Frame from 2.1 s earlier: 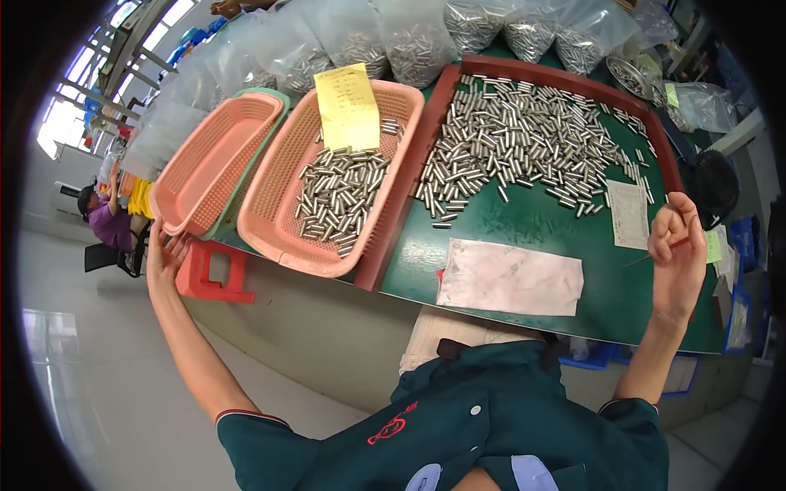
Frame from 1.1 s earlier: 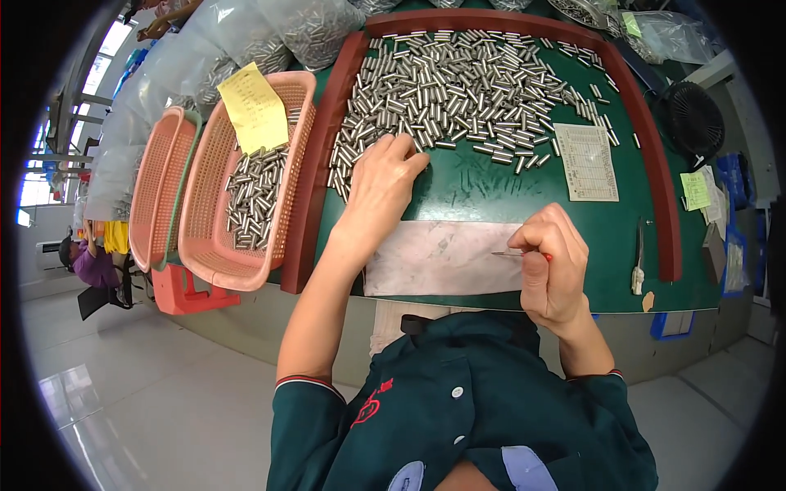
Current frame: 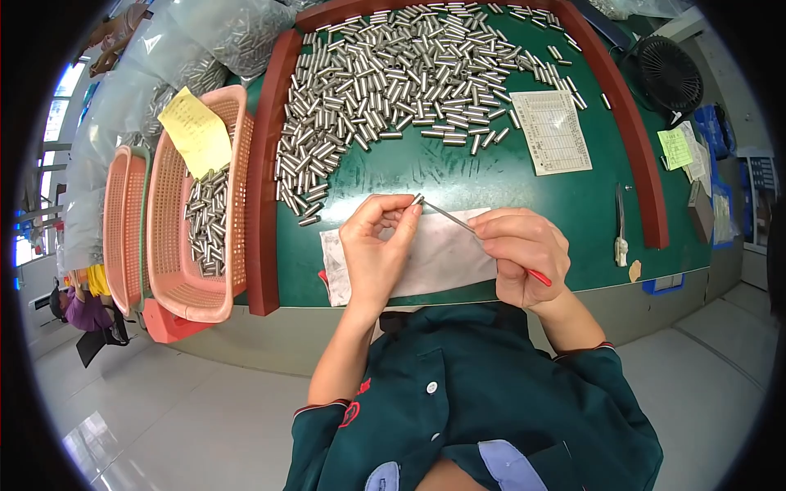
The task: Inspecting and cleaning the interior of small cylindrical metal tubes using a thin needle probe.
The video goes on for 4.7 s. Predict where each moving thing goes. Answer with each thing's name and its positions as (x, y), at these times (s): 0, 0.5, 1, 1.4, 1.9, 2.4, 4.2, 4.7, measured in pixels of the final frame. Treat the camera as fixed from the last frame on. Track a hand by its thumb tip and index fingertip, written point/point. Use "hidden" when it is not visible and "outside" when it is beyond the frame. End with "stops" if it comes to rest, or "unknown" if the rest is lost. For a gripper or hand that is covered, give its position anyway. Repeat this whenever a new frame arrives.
needle probe with red handle: (488, 241) (471, 240) (466, 247) (457, 255) (461, 254) (464, 242) (470, 241) (508, 203)
small metal tube: (415, 203) (415, 204) (410, 202) (413, 203) (404, 198) (393, 197) stops
left hand: (412, 210)/(408, 201) (412, 212)/(408, 203) (409, 211)/(402, 201) (408, 212)/(403, 203) (400, 208)/(395, 199) (381, 200)/(389, 193) (397, 207)/(395, 196) (390, 206)/(389, 194)
right hand: (490, 261)/(488, 240) (456, 249)/(463, 240) (450, 255)/(458, 241) (455, 264)/(454, 254) (458, 282)/(472, 267) (469, 249)/(471, 251) (462, 249)/(471, 245) (527, 204)/(531, 197)

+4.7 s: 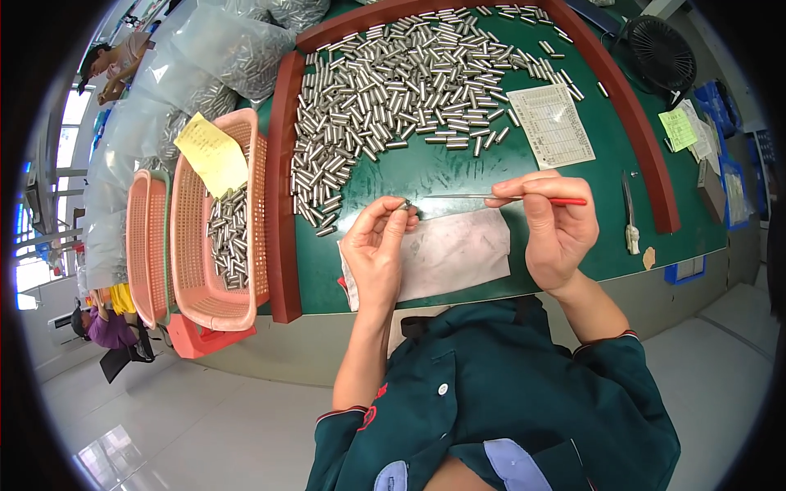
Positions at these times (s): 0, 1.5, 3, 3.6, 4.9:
needle probe with red handle: (506, 198) (488, 231) (512, 215) (503, 211) hidden
small metal tube: (404, 207) (400, 211) (414, 240) (365, 254) (350, 245)
left hand: (400, 211)/(398, 201) (384, 214)/(401, 208) (402, 243)/(399, 241) (348, 252)/(358, 250) (341, 242)/(350, 245)
right hand: (524, 197)/(527, 189) (486, 241)/(497, 230) (513, 220)/(520, 209) (533, 216)/(531, 201) unknown

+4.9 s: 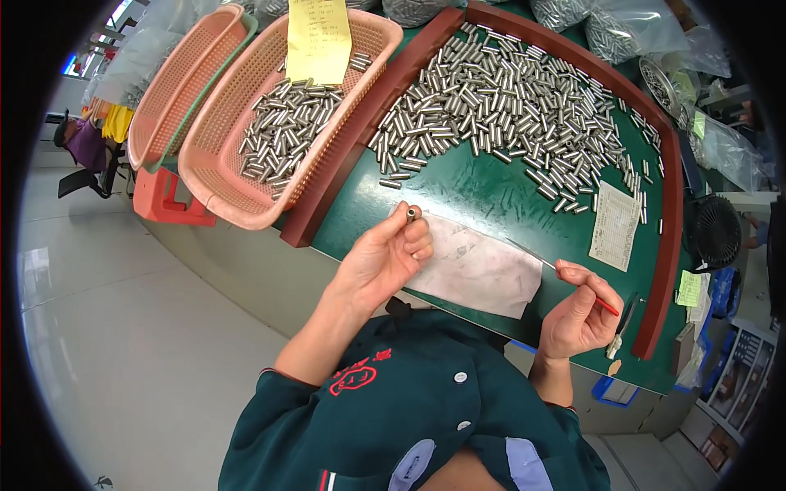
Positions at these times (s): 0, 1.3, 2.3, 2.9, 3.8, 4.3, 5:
needle probe with red handle: hidden (569, 280) (570, 283) (574, 291) (537, 294) (516, 290) (539, 306)
small metal tube: (411, 215) (432, 230) hidden hidden hidden hidden hidden
small metal tube: hidden hidden hidden (479, 197) (478, 238) (477, 232) (476, 230)
left hand: (403, 207)/(413, 216) (440, 238)/(454, 223) (453, 166)/(426, 169) (475, 200)/(467, 198) (473, 244)/(472, 236) (470, 240)/(469, 232) (467, 225)/(475, 224)

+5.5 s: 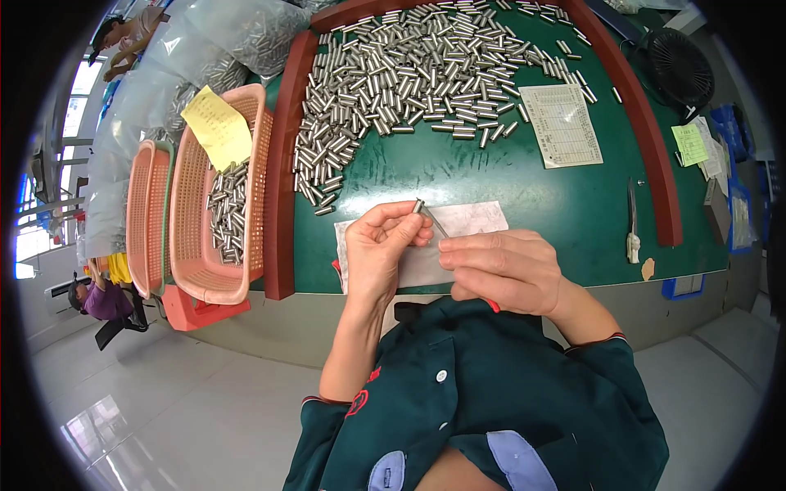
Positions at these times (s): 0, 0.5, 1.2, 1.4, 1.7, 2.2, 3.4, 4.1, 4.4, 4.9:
needle probe with red handle: (461, 255) (433, 243) (494, 200) (490, 197) (489, 192) (487, 196) (471, 249) (464, 246) (481, 241) (473, 239)
small metal tube: (416, 209) (390, 200) (404, 201) (408, 202) (409, 204) (410, 205) (408, 206) (412, 208) (406, 202) (403, 207)
left hand: (409, 215)/(413, 206) (388, 206)/(385, 200) (396, 208)/(401, 197) (400, 210)/(404, 199) (401, 211)/(406, 202) (404, 211)/(408, 202) (402, 211)/(405, 204) (407, 214)/(409, 204) (399, 208)/(404, 201) (389, 203)/(409, 206)
right hand: (451, 289)/(455, 272) (441, 283)/(432, 269) (523, 197)/(512, 192) (521, 190)/(509, 185) (524, 179)/(510, 176) (517, 185)/(506, 185) (468, 272)/(478, 264) (471, 250)/(469, 247) (489, 251)/(490, 252) (485, 244)/(479, 243)

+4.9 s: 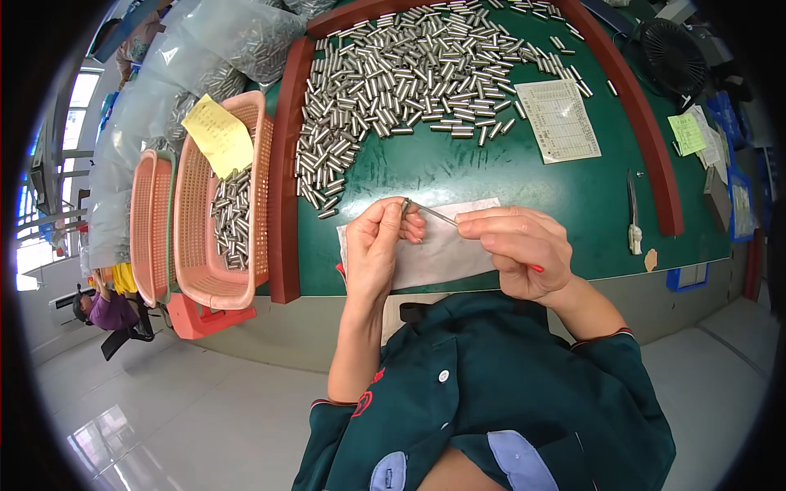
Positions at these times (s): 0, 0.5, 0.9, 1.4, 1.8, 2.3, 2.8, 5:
needle probe with red handle: (475, 233) (466, 241) (484, 240) (481, 231) (477, 231) (468, 253) (481, 218) (509, 179)
left hand: (391, 203)/(412, 205) (399, 206)/(414, 209) (389, 204)/(407, 205) (388, 203)/(410, 206) (396, 206)/(414, 207) (402, 205)/(420, 214) (382, 201)/(407, 219) (416, 224)/(409, 209)
right hand: (488, 238)/(481, 237) (460, 259)/(466, 244) (480, 256)/(486, 251) (492, 241)/(490, 228) (473, 240)/(482, 233) (472, 299)/(473, 273) (486, 233)/(483, 223) (549, 163)/(530, 156)

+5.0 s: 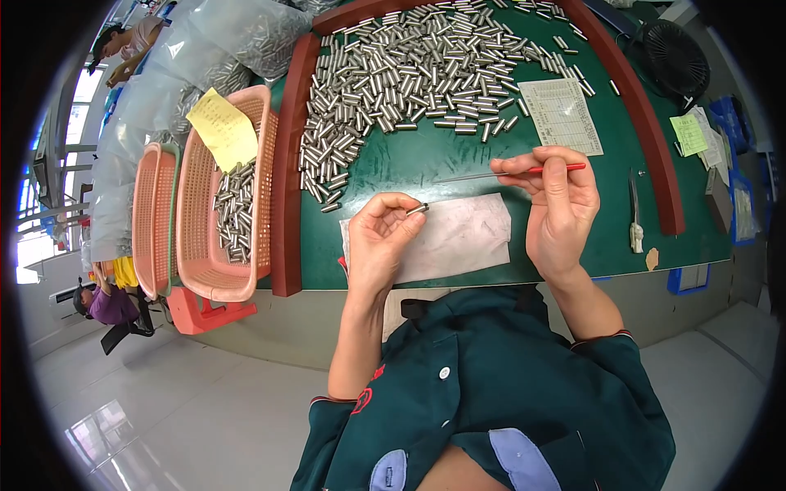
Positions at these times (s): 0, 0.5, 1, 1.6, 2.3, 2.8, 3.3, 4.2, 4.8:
needle probe with red handle: (512, 174) (508, 176) (508, 191) (509, 197) (511, 191) (515, 192) (519, 194) (522, 192) (481, 222)
small metal tube: (418, 210) (387, 229) (390, 223) (372, 215) (392, 213) (392, 207) hidden hidden hidden
small metal tube: hidden hidden hidden hidden hidden hidden hidden (411, 155) (423, 192)
left hand: (420, 219)/(413, 204) (381, 241)/(377, 226) (384, 233)/(381, 218) (362, 224)/(363, 210) (399, 217)/(397, 204) (400, 213)/(403, 203) (216, 238)/(204, 232) (407, 163)/(400, 156) (423, 200)/(419, 187)
right hand: (552, 158)/(534, 151) (548, 161)/(530, 156) (559, 180)/(540, 170) (557, 183)/(539, 174) (559, 176)/(541, 166) unknown

